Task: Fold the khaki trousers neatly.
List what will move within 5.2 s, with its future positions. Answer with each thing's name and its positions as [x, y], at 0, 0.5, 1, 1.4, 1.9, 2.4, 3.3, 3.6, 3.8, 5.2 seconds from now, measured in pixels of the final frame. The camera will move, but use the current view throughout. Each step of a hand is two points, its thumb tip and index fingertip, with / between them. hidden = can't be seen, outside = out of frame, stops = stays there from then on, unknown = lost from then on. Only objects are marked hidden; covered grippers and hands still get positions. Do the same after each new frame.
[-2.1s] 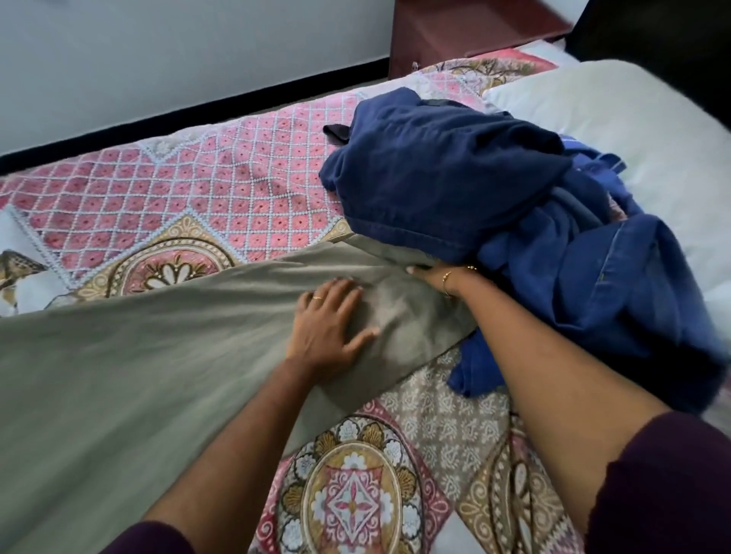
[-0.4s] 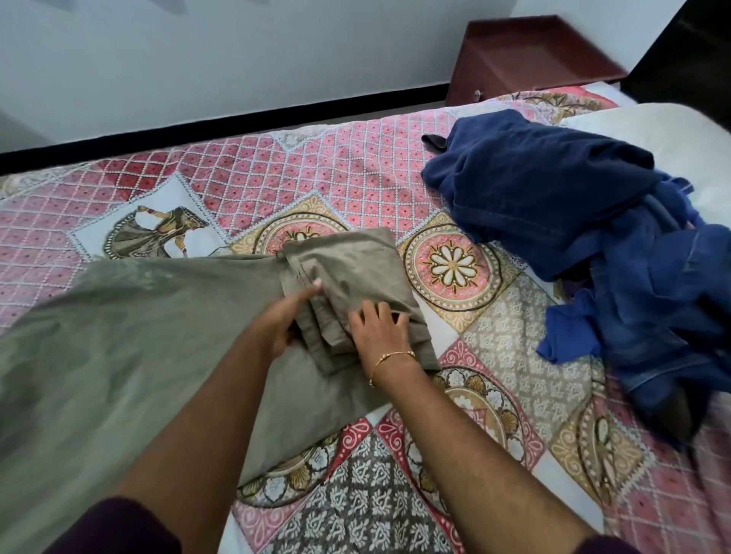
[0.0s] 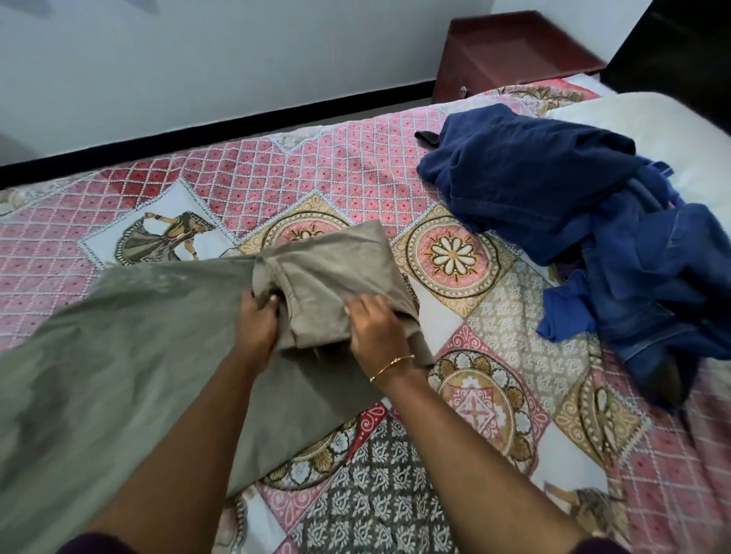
khaki trousers: [160, 360] [144, 373] [189, 366] [198, 368] [194, 359] [190, 354] [197, 362] [182, 380] [174, 385] [268, 320]
left hand: [274, 302]/[263, 296] [309, 343]/[281, 345] [385, 348]/[382, 345] [364, 302]/[368, 297] [384, 282]/[380, 283] [396, 286]/[387, 289] [417, 323]/[417, 315] [426, 339]/[427, 332] [443, 332]/[442, 316] [500, 186]/[507, 185]
right hand: [351, 314]/[346, 309] [430, 346]/[419, 334] [409, 341]/[407, 334] [402, 334]/[402, 328] [393, 330]/[390, 329] [395, 323]/[389, 328] [411, 396]/[408, 394] [404, 411]/[393, 415] [424, 397]/[408, 390] [476, 224]/[466, 218]

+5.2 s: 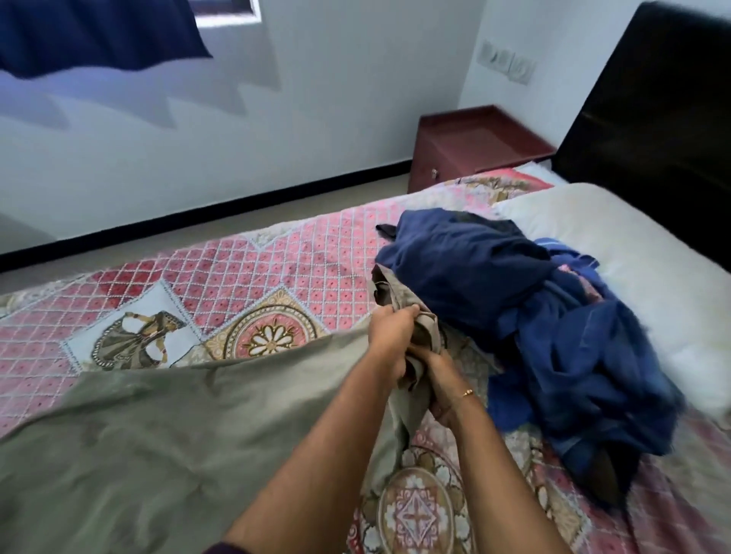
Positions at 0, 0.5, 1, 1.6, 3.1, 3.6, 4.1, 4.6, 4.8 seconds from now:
khaki trousers: [194, 440] [58, 200] hidden hidden outside outside outside [106, 534] [115, 531]
left hand: [414, 301]/[417, 303] outside unknown

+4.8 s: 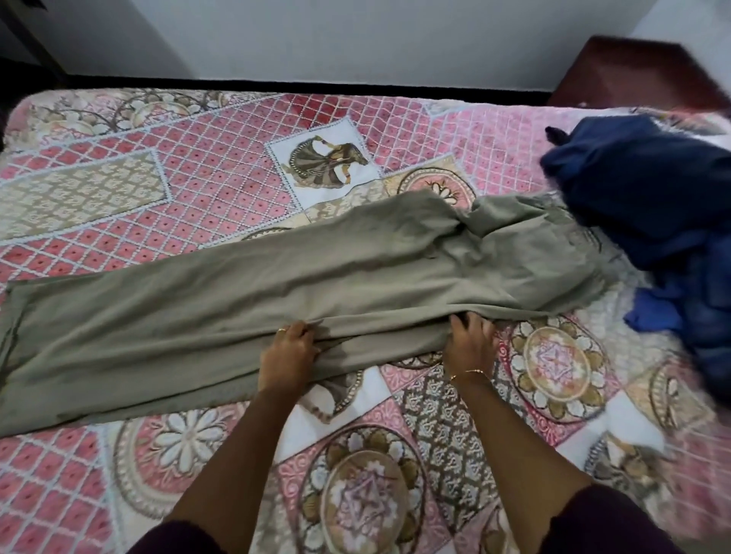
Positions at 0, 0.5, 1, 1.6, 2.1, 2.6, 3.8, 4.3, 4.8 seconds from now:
khaki trousers: [320, 291] [328, 297] [325, 301] [362, 289] [407, 254] [461, 266] [424, 282] [383, 280] [403, 275]
left hand: [314, 356]/[308, 350] [307, 389]/[315, 372] [393, 365]/[417, 328] [479, 312]/[463, 304] [515, 216]/[484, 196] [496, 163]/[485, 162] [446, 209]/[433, 206] [351, 181]/[342, 193] [351, 185]/[337, 195]
right hand: [453, 348]/[450, 330] [479, 320]/[487, 303] [517, 312]/[520, 300] [573, 280]/[551, 267] [592, 268]/[560, 245] [577, 241]/[553, 234] [481, 212]/[479, 195] [463, 217]/[477, 205] [491, 212]/[504, 196]

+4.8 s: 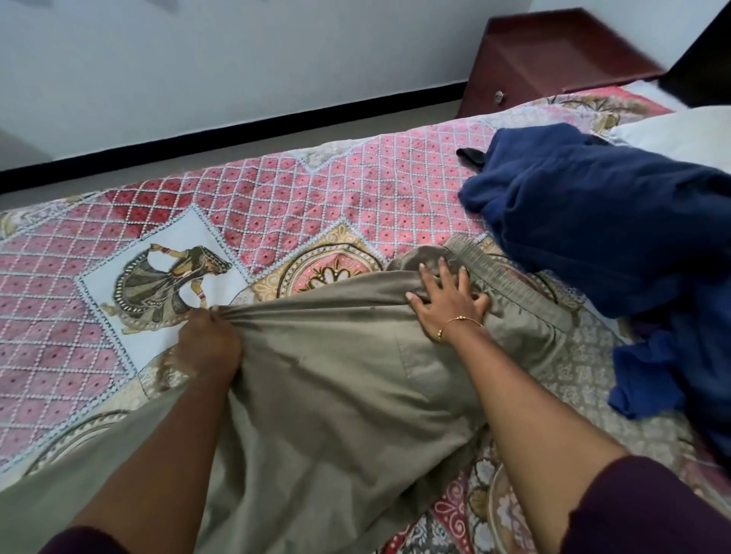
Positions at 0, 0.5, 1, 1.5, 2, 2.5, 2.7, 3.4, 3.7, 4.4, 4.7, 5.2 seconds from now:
khaki trousers: [308, 417] [289, 455] [228, 485] outside outside outside outside outside [167, 502] [285, 422] [273, 426] outside
left hand: [208, 309]/[197, 321] [272, 359]/[246, 340] outside outside outside outside outside outside [252, 545]/[242, 506] [495, 467]/[465, 379] [459, 365]/[448, 355] [258, 448]/[266, 439]
right hand: [409, 291]/[422, 260] [355, 379]/[376, 349] outside outside outside outside outside outside [397, 457]/[419, 454] [529, 350]/[536, 357] [501, 326]/[515, 307] outside/[260, 515]

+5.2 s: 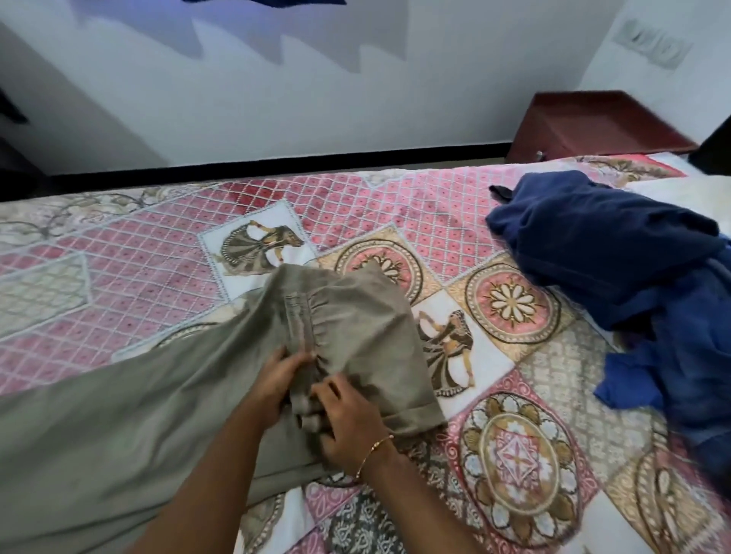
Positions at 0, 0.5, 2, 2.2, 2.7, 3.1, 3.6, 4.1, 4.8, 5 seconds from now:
khaki trousers: [228, 394] [219, 411] [47, 465] [60, 459] [108, 443] [154, 425] [84, 449] [35, 473] outside outside
left hand: [311, 354]/[316, 351] [322, 368]/[303, 337] [131, 419]/[117, 388] [168, 452]/[163, 407] [179, 411]/[162, 344] [176, 350]/[137, 333] [177, 413]/[150, 385] [133, 414]/[139, 393] outside outside
right hand: [312, 427]/[307, 393] [356, 385]/[363, 357] [160, 427]/[190, 373] [181, 421]/[235, 373] [191, 344]/[215, 307] [203, 351]/[243, 302] [215, 365]/[259, 324] [163, 397]/[186, 369] outside outside

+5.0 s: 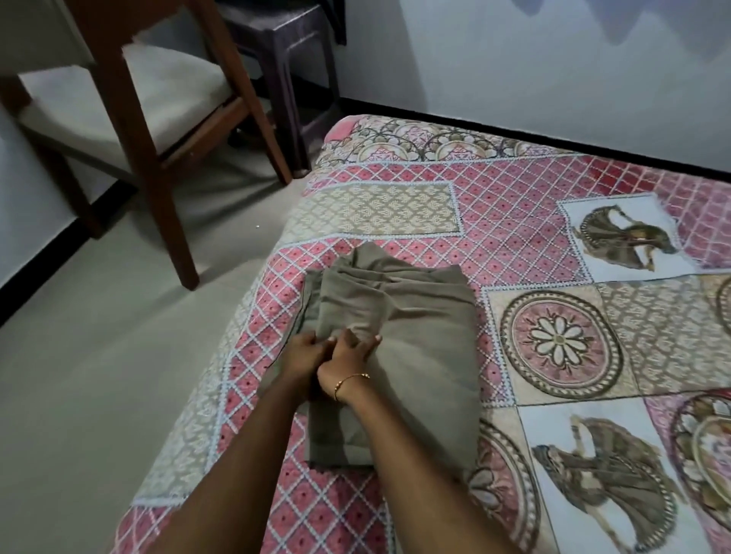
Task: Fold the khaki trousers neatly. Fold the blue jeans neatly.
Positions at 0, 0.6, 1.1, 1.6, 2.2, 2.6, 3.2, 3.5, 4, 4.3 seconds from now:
khaki trousers: [394, 354] [387, 362] [417, 326] [408, 135] [407, 160] [408, 171] [403, 187] [403, 187] [403, 187] hidden
left hand: [333, 335]/[334, 346] [347, 319]/[311, 337] [376, 318]/[369, 323] [393, 186]/[397, 187] [406, 198]/[427, 209] [409, 204]/[447, 215] [482, 240]/[494, 257] [574, 222]/[542, 214] unknown
right hand: [330, 360]/[342, 329] [422, 357]/[471, 342] [477, 294]/[491, 275] [450, 139]/[457, 100] [440, 183]/[445, 192] [446, 217]/[455, 228] [474, 255]/[481, 251] [593, 265]/[610, 225] unknown

